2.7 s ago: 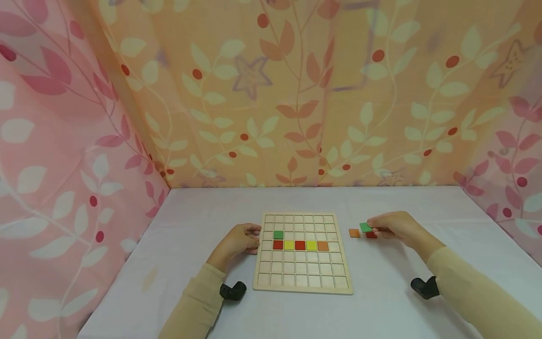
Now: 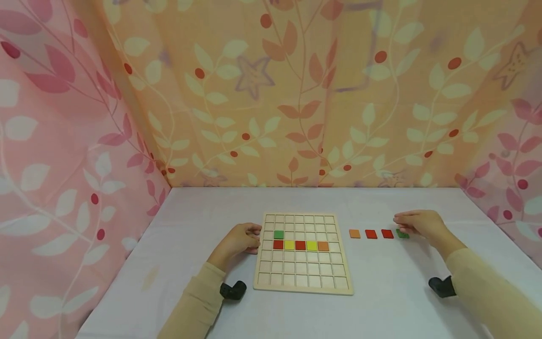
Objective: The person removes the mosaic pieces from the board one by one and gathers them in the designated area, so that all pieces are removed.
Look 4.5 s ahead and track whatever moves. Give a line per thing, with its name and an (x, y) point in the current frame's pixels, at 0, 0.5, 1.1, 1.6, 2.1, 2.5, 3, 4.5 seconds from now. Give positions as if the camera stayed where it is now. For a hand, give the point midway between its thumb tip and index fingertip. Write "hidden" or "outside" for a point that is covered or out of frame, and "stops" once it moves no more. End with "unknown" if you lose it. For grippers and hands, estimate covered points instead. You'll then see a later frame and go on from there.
green square tile: (279, 234) (279, 234) (279, 234) (279, 234) (279, 234) (279, 234) (279, 234) (294, 229)
right hand: (396, 219) (344, 222) (311, 227) (295, 230) (285, 234) (282, 236) (281, 234) (296, 227)

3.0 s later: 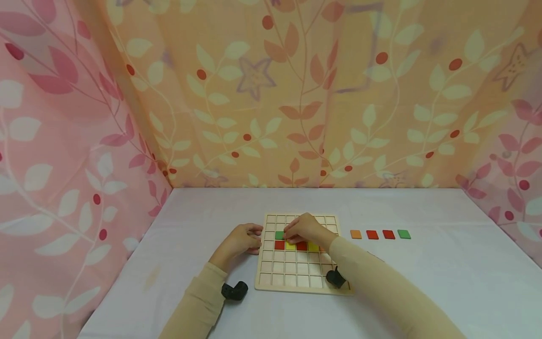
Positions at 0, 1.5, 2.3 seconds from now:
green square tile: (279, 235) (295, 229) (333, 227)
right hand: (282, 235) (297, 228) (336, 224)

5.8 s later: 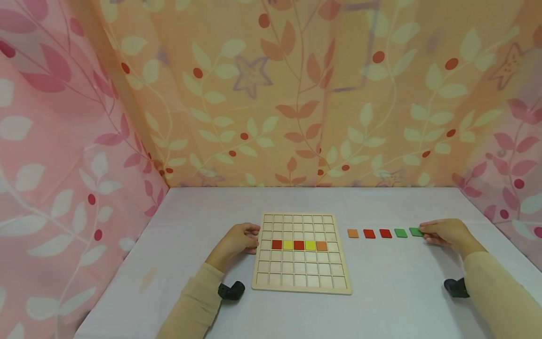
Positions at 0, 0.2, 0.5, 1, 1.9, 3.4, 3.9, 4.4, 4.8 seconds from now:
orange square tile: (321, 246) (321, 246) (321, 246) (321, 246) (321, 246) (322, 246) (329, 245) (350, 247) (357, 247)

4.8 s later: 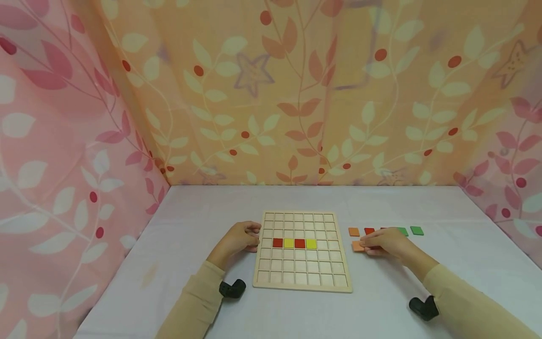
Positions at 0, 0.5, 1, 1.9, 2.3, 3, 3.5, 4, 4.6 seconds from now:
yellow square tile: (311, 244) (311, 244) (311, 244) (311, 244) (311, 244) (311, 244) (311, 243) (311, 244) (327, 241)
right hand: (361, 243) (361, 243) (362, 244) (325, 240) (316, 243) (314, 244) (314, 241) (313, 242) (331, 240)

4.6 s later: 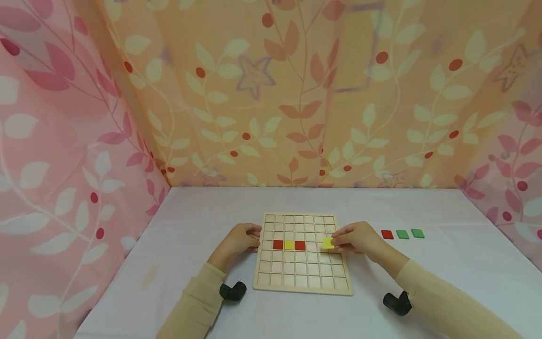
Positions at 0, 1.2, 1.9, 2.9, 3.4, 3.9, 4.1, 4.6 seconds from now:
yellow square tile: (328, 243) (369, 245) (376, 248) stops
right hand: (331, 242) (373, 244) (379, 245) (380, 242) (350, 239) (316, 241) (311, 243) (304, 245)

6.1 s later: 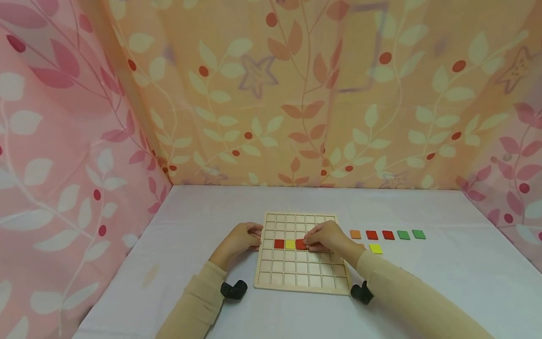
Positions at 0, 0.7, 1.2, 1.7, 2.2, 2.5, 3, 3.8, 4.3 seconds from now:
red square tile: (302, 244) (304, 244) (322, 244) (338, 245) (359, 244) (370, 245) (386, 247) (394, 249) (394, 249)
right hand: (303, 242) (306, 243) (324, 242) (341, 244) (361, 244) (371, 245) (389, 245) (397, 247) (398, 246)

